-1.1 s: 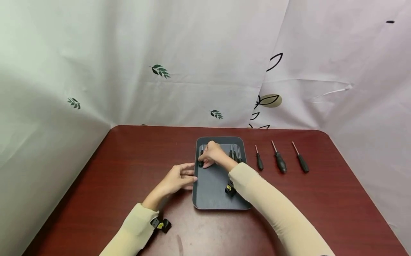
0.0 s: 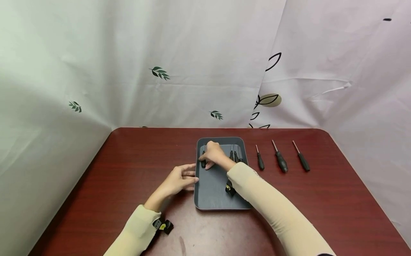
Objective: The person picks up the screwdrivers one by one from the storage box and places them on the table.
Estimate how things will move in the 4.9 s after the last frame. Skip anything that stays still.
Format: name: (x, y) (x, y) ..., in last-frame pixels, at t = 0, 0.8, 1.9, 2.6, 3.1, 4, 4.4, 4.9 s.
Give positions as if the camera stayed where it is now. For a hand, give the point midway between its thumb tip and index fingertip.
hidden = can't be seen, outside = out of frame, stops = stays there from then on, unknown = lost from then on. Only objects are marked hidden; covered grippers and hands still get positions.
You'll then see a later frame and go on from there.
small black screwdriver: (204, 161) (204, 160) (205, 157) (206, 156) (208, 154) (216, 153) (220, 151) (226, 151)
right hand: (199, 161) (201, 158) (202, 157) (203, 156) (205, 155) (215, 154) (218, 153) (224, 152)

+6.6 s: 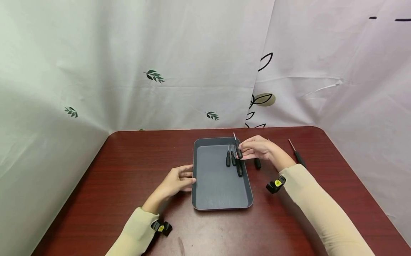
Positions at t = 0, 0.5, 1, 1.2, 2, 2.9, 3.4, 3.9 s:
small black screwdriver: (238, 149) (242, 147) (249, 146) (252, 146) (270, 145) (290, 145) (295, 147) (303, 147)
right hand: (236, 149) (240, 147) (248, 147) (252, 147) (270, 145) (291, 145) (298, 145) (307, 146)

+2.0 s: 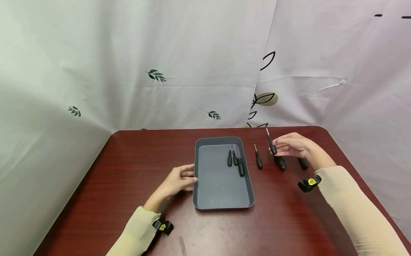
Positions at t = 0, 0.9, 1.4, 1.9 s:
small black screwdriver: (272, 144) (292, 145) (298, 146) (306, 147)
right hand: (272, 144) (293, 145) (300, 145) (309, 146)

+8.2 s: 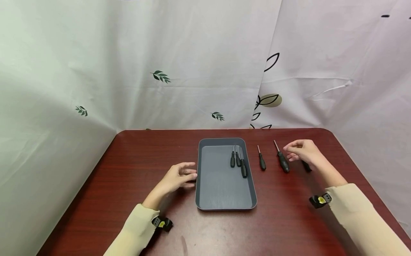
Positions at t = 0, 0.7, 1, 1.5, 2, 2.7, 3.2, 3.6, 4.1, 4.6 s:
left hand: (192, 171) (188, 165) (192, 163) (207, 157) (220, 153) (227, 150) (228, 150) (229, 152) (232, 155) (233, 156)
right hand: (284, 149) (261, 156) (253, 158) (246, 162) stops

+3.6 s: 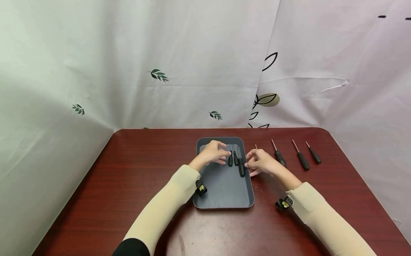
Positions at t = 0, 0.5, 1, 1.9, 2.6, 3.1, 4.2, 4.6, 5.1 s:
small black screwdriver: (231, 158) (231, 158) (231, 159) (231, 158) (232, 158) (232, 157) (227, 152) (224, 149) (218, 146)
left hand: (227, 151) (230, 154) (230, 155) (231, 157) (232, 157) (231, 156) (225, 151) (222, 147) (215, 144)

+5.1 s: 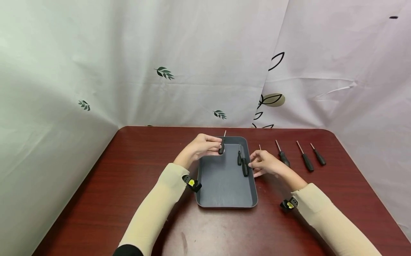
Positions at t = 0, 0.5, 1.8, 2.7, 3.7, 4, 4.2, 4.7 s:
small black screwdriver: (222, 145) (213, 146) (186, 152) (181, 156) (177, 159) stops
left hand: (219, 143) (210, 145) (180, 151) (175, 156) (172, 158) (173, 159) stops

